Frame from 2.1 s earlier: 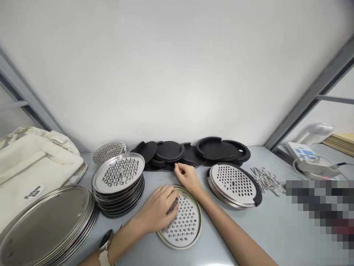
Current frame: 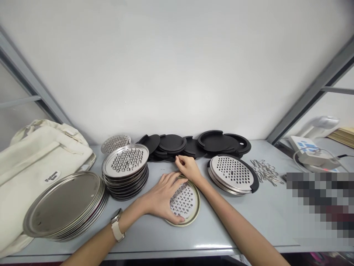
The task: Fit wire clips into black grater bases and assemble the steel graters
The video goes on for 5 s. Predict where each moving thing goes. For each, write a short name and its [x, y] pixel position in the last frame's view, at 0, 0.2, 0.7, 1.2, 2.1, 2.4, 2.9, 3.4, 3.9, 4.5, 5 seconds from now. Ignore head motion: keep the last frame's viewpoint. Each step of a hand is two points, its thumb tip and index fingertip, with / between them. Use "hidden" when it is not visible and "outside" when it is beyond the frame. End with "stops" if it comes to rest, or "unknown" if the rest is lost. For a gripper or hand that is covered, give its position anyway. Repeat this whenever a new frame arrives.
left hand: [183, 225]/[189, 182] [181, 223]/[189, 183] [184, 228]/[189, 184] [183, 222]/[190, 182] [183, 223]/[189, 184] [183, 221]/[188, 185] [183, 228]/[190, 189] [184, 225]/[191, 192] [184, 222]/[189, 192] [184, 217]/[187, 190] [187, 217]/[187, 189]

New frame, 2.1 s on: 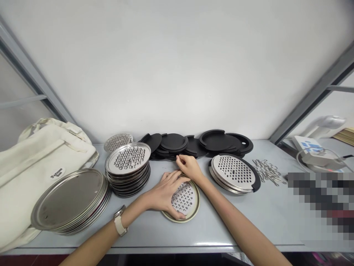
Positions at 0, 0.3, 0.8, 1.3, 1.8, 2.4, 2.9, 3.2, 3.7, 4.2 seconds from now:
left hand: [184, 220]/[190, 182] [184, 218]/[190, 183] [184, 224]/[191, 187] [185, 222]/[192, 190] [185, 219]/[191, 189] [185, 214]/[188, 188] [188, 214]/[188, 187] [190, 201]/[190, 184] [166, 179]/[175, 177] [166, 178]/[172, 181]

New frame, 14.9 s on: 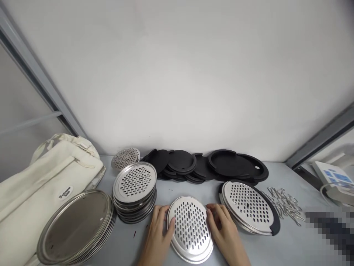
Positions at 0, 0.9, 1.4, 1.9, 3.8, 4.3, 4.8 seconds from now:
gold-rimmed round metal tray: [191, 236] [191, 236] [191, 236] [191, 236] [191, 236] [188, 233] [207, 241]
slotted steel grater lid: [190, 228] [188, 227] [188, 232] [188, 232] [188, 232] [188, 228] [208, 235]
left hand: [172, 219]/[172, 210] [169, 217]/[171, 208] [171, 232]/[180, 228] [165, 233]/[171, 232] unknown
right hand: [208, 212]/[205, 210] [207, 213]/[203, 210] [211, 216]/[206, 207] [219, 160]/[223, 162] [206, 225]/[210, 219] [197, 221]/[201, 218] [224, 221]/[215, 211]

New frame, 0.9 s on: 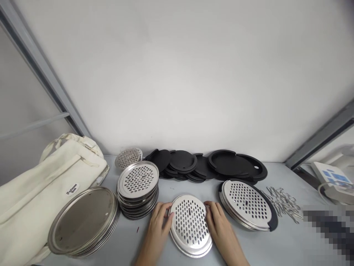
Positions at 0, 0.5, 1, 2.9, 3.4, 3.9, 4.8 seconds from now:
gold-rimmed round metal tray: [190, 231] [190, 231] [190, 231] [190, 231] [189, 229] [207, 234] [198, 246]
slotted steel grater lid: [190, 223] [189, 226] [189, 226] [189, 226] [190, 223] [208, 229] [199, 240]
black plastic grater base: [227, 163] [227, 163] [226, 162] hidden hidden hidden [177, 239]
left hand: [171, 213]/[173, 205] [174, 226]/[182, 223] [167, 227]/[173, 226] unknown
right hand: [207, 210]/[204, 207] [212, 211]/[207, 204] [219, 160]/[224, 161] [207, 221]/[210, 215] [198, 216]/[201, 215] [224, 215]/[215, 208] [211, 224]/[210, 214]

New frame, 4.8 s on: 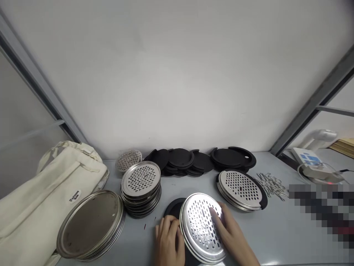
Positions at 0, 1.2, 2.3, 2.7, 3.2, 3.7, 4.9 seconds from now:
gold-rimmed round metal tray: [203, 231] [205, 238] [207, 239] [207, 238] [203, 238] [192, 232] [194, 230]
slotted steel grater lid: [204, 225] [206, 231] [208, 234] [208, 234] [202, 231] [191, 226] [193, 224]
left hand: [177, 228]/[183, 228] [180, 226]/[184, 223] [195, 224]/[187, 222] [191, 222]/[187, 233] [174, 219]/[170, 227] [159, 220]/[160, 212] [167, 219]/[162, 214]
right hand: [212, 210]/[211, 203] [213, 207]/[211, 208] [218, 207]/[214, 205] [214, 199]/[217, 214] [212, 217]/[214, 225] [209, 237]/[204, 210] [204, 211]/[204, 211]

